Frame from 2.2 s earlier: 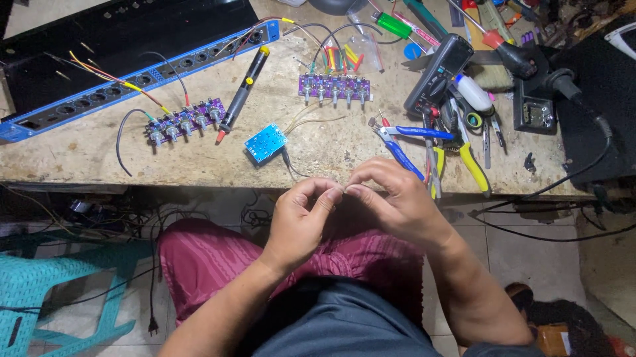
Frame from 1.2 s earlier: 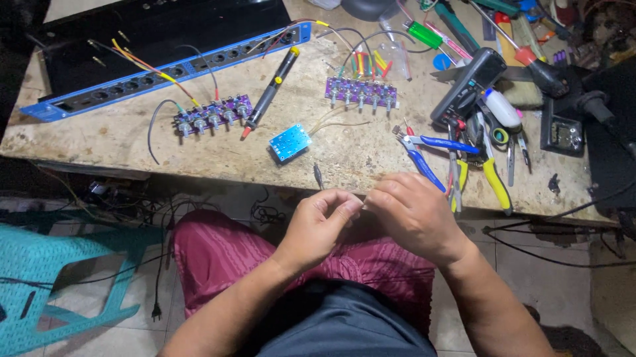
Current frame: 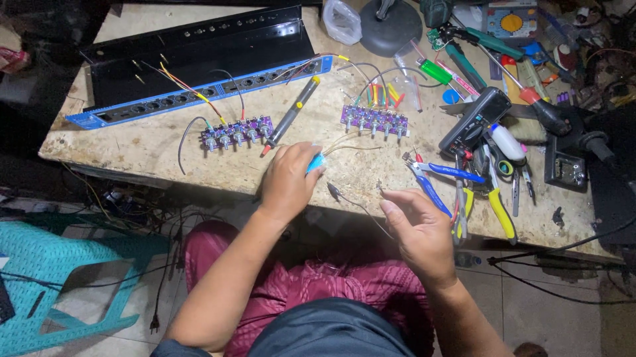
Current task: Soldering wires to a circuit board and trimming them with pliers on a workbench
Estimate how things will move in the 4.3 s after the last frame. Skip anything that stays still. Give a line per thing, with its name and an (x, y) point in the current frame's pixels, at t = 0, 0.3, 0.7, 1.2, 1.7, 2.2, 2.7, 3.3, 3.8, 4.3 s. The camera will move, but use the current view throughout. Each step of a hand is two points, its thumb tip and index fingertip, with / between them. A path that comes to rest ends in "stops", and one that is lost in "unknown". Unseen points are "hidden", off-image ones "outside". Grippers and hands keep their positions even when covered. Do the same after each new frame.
small blue circuit board with wires: (311, 162) (327, 177) (329, 184) (337, 195) (338, 175) (357, 80) (354, 71) (358, 82) stops
thin dark cable with connector: (363, 210) (370, 197) (381, 175) (391, 178) (375, 153) (360, 130) (361, 119) (367, 131) stops
left hand: (322, 171)/(320, 150) (336, 186)/(333, 156) (323, 192)/(323, 166) (327, 206)/(328, 182) (326, 183)/(331, 161) (342, 83)/(354, 74) (348, 86)/(354, 77) (350, 100)/(353, 88) stops
right hand: (383, 203)/(384, 192) (363, 175)/(360, 166) (343, 188)/(345, 181) (346, 192)/(345, 193) (350, 168)/(350, 171) (371, 80)/(371, 76) (366, 78)/(365, 74) (371, 80)/(370, 69) stops

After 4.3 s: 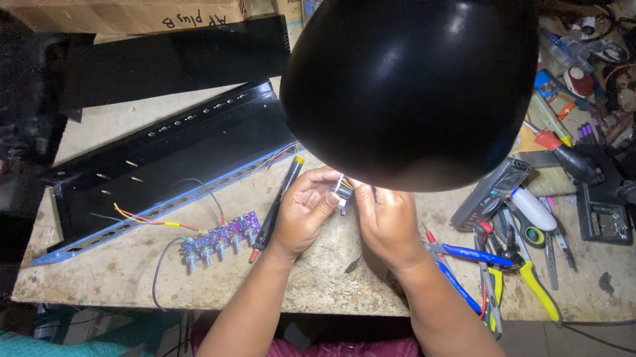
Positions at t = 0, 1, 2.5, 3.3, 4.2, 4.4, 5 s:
thin dark cable with connector: (360, 248) (377, 284) (395, 280) (391, 279) (390, 278) (390, 278) (371, 281)

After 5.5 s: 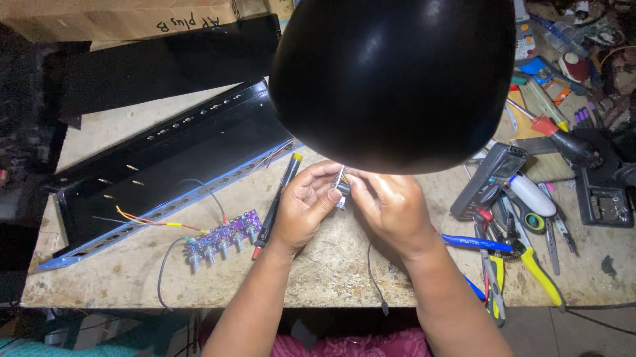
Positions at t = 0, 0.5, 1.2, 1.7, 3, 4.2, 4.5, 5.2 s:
small blue circuit board with wires: (341, 185) (337, 185) (340, 187) (338, 193) (335, 204) (340, 318) (350, 342) outside
thin dark cable with connector: (369, 260) (351, 261) (357, 262) (412, 294) (376, 302) (356, 312) (409, 347) hidden
left hand: (337, 189)/(336, 166) (348, 195)/(341, 168) (346, 196)/(341, 172) (354, 205)/(345, 179) (339, 211)/(336, 190) (337, 333)/(332, 304) (342, 347)/(348, 313) outside/(357, 345)
right hand: (347, 175)/(346, 171) (346, 174)/(345, 170) (348, 177)/(347, 170) (354, 182)/(349, 185) (346, 196)/(349, 193) (362, 339)/(368, 321) (371, 345)/(360, 326) outside/(374, 346)

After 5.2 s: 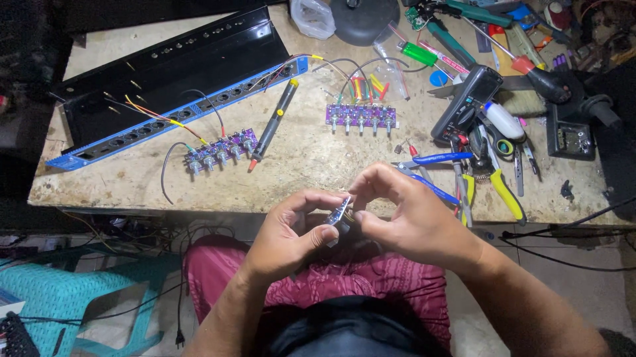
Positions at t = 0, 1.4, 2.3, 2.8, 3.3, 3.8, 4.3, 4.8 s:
small blue circuit board with wires: (339, 216) (336, 213) (343, 213) (331, 202) (321, 183) (327, 181) (319, 173) (320, 172)
thin dark cable with connector: hidden hidden (457, 236) (448, 228) (441, 222) (426, 238) (423, 208) (396, 253)
left hand: (336, 231)/(339, 206) (353, 238)/(342, 197) (362, 230)/(348, 194) (343, 223)/(327, 176) (333, 203)/(332, 165) (304, 189)/(342, 173) (312, 190)/(303, 159) (326, 272)/(321, 274)
right hand: (358, 215)/(354, 203) (354, 205)/(343, 203) (357, 202)/(352, 200) (362, 209)/(353, 199) (353, 203)/(348, 183) (337, 213)/(335, 197) (356, 228)/(354, 213) (586, 164)/(581, 167)

